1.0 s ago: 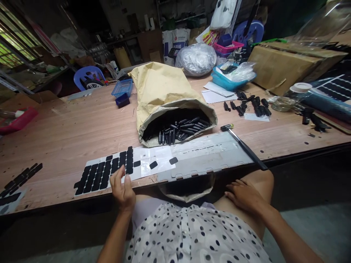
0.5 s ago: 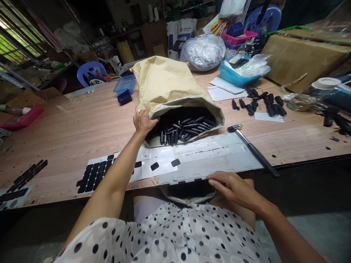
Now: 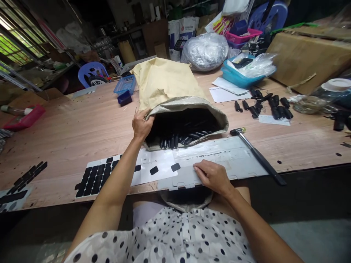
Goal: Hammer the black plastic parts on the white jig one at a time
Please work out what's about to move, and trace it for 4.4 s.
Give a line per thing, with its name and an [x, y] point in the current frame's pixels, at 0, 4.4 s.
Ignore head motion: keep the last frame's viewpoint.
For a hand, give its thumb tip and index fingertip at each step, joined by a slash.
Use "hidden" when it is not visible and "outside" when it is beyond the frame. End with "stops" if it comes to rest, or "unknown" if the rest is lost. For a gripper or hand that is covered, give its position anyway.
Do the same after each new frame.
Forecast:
left hand: [152, 114]/[151, 110] [218, 159]/[214, 167]

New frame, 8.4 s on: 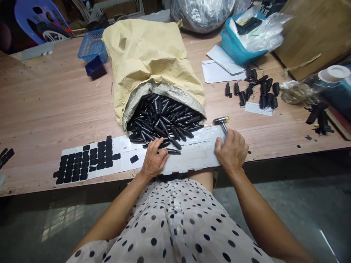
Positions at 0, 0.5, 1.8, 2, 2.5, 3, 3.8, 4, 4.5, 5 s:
small yellow-faced hammer: [231, 142] [230, 143] [229, 142] [228, 142] [228, 142] [229, 143] [202, 170] [193, 174] [181, 174] [187, 173]
black plastic part: [173, 151] [173, 151] [164, 148] stops
left hand: [167, 154]/[167, 152] [165, 155]/[169, 147] [192, 131]/[191, 130] [195, 126]/[195, 128] [195, 124]/[197, 128] [168, 152]/[168, 151] [170, 153]/[170, 148] stops
right hand: [218, 140]/[226, 128] [217, 140]/[225, 129] [219, 134]/[224, 127] [218, 134]/[223, 127] [218, 134]/[223, 127] [218, 133]/[223, 127] [198, 165]/[201, 155] [190, 169]/[188, 155] [181, 169]/[173, 156] [187, 166]/[180, 153]

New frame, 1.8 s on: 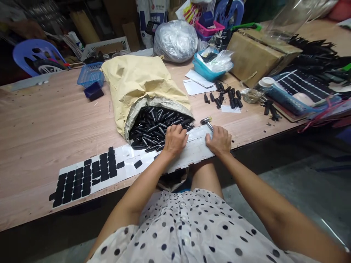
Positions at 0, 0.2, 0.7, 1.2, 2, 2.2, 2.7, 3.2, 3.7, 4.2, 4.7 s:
small yellow-faced hammer: [217, 138] [216, 138] [216, 139] [217, 139] [201, 162] [193, 167] [183, 170] [189, 167] [222, 142] [217, 138] [218, 139]
left hand: [185, 134]/[184, 134] [187, 130]/[187, 133] [187, 128]/[189, 132] [167, 156]/[167, 155] [169, 158]/[169, 153] [169, 157]/[169, 154] [171, 156]/[170, 155] [169, 156]/[170, 154] [169, 156]/[169, 154] [167, 159]/[168, 156] [167, 159]/[167, 157]
right hand: [208, 134]/[211, 128] [207, 134]/[210, 129] [207, 134]/[210, 129] [207, 134]/[210, 128] [197, 162]/[197, 153] [190, 167]/[186, 155] [182, 169]/[173, 159] [187, 164]/[178, 154] [218, 136]/[215, 129] [212, 133]/[211, 126] [211, 132]/[211, 126]

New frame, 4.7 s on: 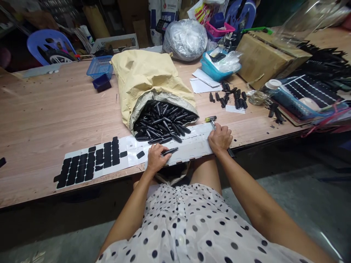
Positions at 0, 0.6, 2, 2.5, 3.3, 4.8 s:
small yellow-faced hammer: [220, 137] [219, 136] [219, 135] [218, 135] [218, 135] [191, 161]
black plastic part: [176, 137] [176, 137] [176, 137] [176, 137] [177, 138] [169, 151]
left hand: [167, 153]/[168, 151] [167, 154]/[167, 152] [190, 174]/[192, 175] [160, 184]/[162, 180] [174, 137]/[176, 137] [172, 151]/[173, 148]
right hand: [214, 131]/[214, 125] [212, 130]/[213, 125] [211, 130]/[214, 124] [211, 130]/[213, 125] [211, 130]/[212, 124] [187, 160]/[179, 151]

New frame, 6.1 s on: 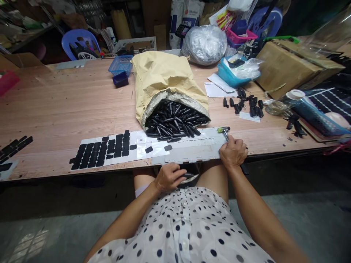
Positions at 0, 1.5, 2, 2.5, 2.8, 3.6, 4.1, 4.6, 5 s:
small yellow-faced hammer: [233, 148] [231, 147] [199, 161] [198, 161] [200, 161] [231, 145] stops
black plastic part: [164, 139] [178, 149] [177, 149] [178, 150] [178, 149] [186, 176] hidden hidden hidden
black plastic part: [174, 140] [174, 140] [174, 140] [174, 140] [174, 140] [174, 140] [174, 140] [175, 139] [178, 146]
left hand: [183, 174]/[185, 168] [179, 151]/[179, 148] [178, 151]/[179, 148] [179, 151]/[179, 149] [178, 151]/[179, 149] [183, 174]/[184, 170] [177, 159]/[179, 157] [173, 141]/[174, 140] [177, 148]/[178, 145]
right hand: [226, 143]/[226, 136] [226, 141]/[224, 135] [193, 156]/[187, 148] [192, 156]/[185, 147] [195, 154]/[189, 145] [226, 139]/[224, 132] stops

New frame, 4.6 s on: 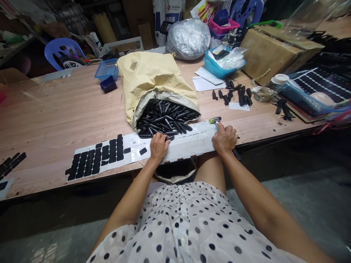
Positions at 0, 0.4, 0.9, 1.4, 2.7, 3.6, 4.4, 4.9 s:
small yellow-faced hammer: [225, 137] [225, 137] [204, 144] [190, 156] [228, 134] [226, 134] [221, 133] [191, 153]
black plastic part: [168, 138] [172, 145] [171, 145] [171, 145] [180, 170] hidden hidden hidden
black plastic part: hidden hidden hidden hidden [172, 136] [171, 136] [172, 143] [173, 144]
left hand: [168, 140]/[169, 139] [173, 146]/[173, 143] [173, 146]/[174, 144] [174, 146]/[175, 144] [178, 170]/[179, 166] [171, 138]/[172, 135] [172, 146]/[172, 142] [172, 147]/[173, 143]
right hand: [217, 131]/[216, 125] [218, 131]/[216, 125] [198, 139]/[193, 132] [184, 150]/[177, 143] [222, 127]/[220, 121] [220, 127]/[219, 121] [214, 128]/[211, 122] [184, 148]/[179, 142]

